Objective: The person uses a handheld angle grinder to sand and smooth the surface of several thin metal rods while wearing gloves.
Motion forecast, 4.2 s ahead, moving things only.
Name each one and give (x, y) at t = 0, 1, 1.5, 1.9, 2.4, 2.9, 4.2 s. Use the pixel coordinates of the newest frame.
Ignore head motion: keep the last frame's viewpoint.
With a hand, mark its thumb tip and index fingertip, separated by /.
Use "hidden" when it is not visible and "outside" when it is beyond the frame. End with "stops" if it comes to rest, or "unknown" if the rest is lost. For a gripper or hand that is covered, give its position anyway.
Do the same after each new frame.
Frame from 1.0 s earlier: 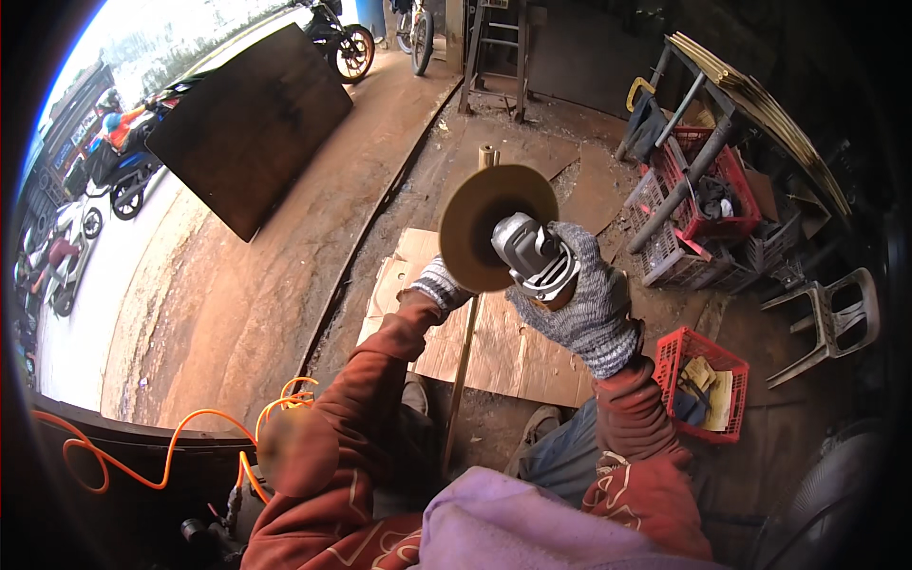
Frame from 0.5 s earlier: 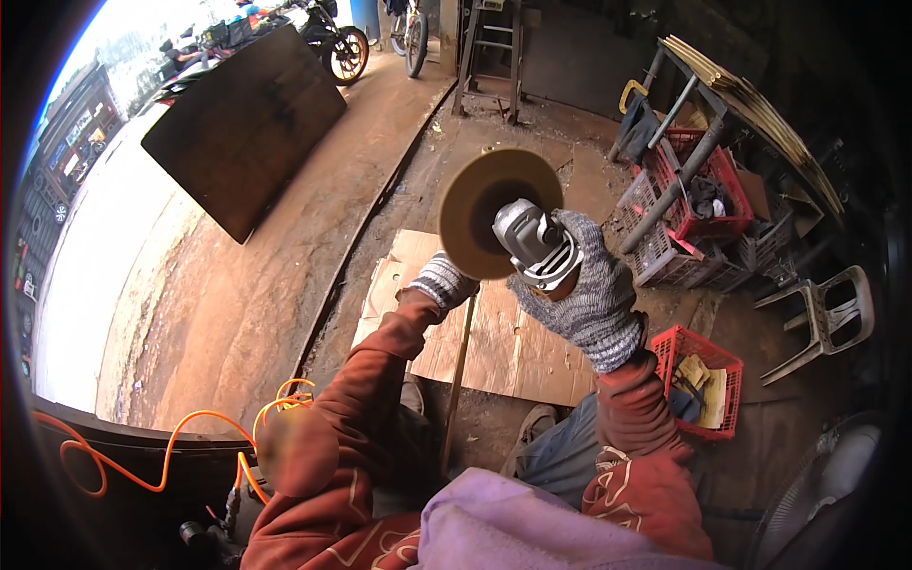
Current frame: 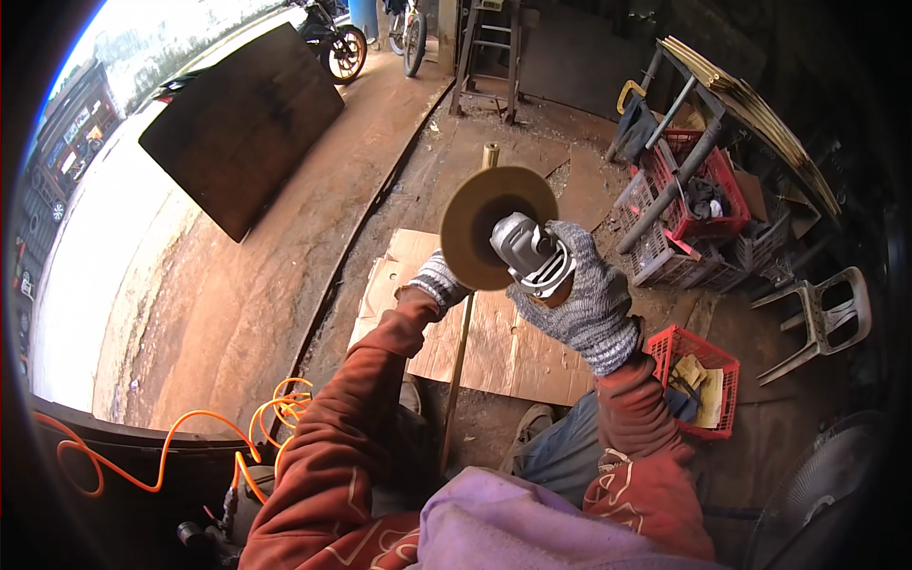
angle grinder with sanding disc: (520, 247) (529, 250) (540, 237) (536, 239) (525, 242) (542, 242) (533, 238)
left hand: (480, 277)/(479, 273) (490, 265)/(490, 261) (492, 264)/(489, 268) stops
right hand: (518, 288)/(553, 227) (536, 287)/(560, 234) (545, 278)/(572, 220) (537, 282)/(566, 221) (531, 287)/(562, 222) (546, 284)/(579, 223) (538, 286)/(567, 221)

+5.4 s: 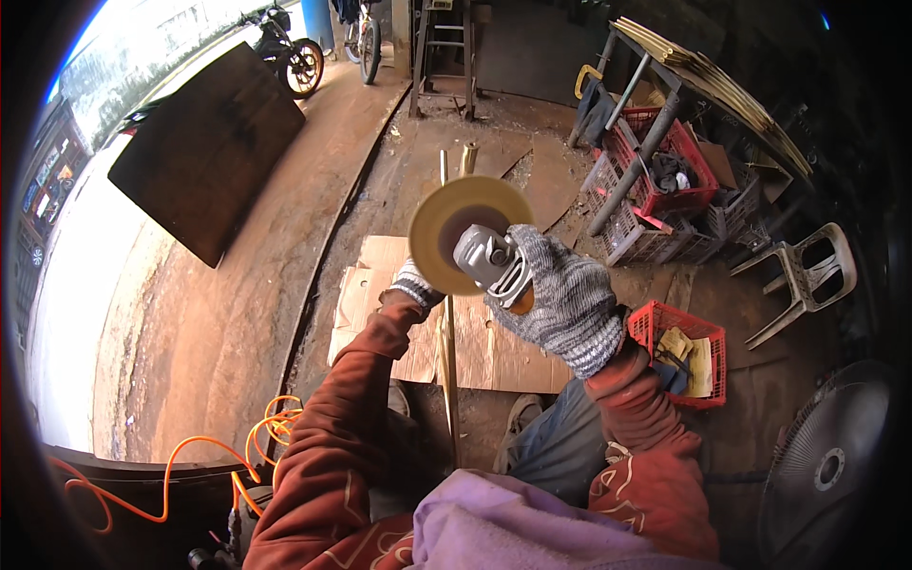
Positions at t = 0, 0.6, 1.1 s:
angle grinder with sanding disc: (483, 254) (494, 240) (495, 230)
right hand: (501, 297)/(517, 229) (502, 281)/(524, 213) (502, 274)/(528, 208)

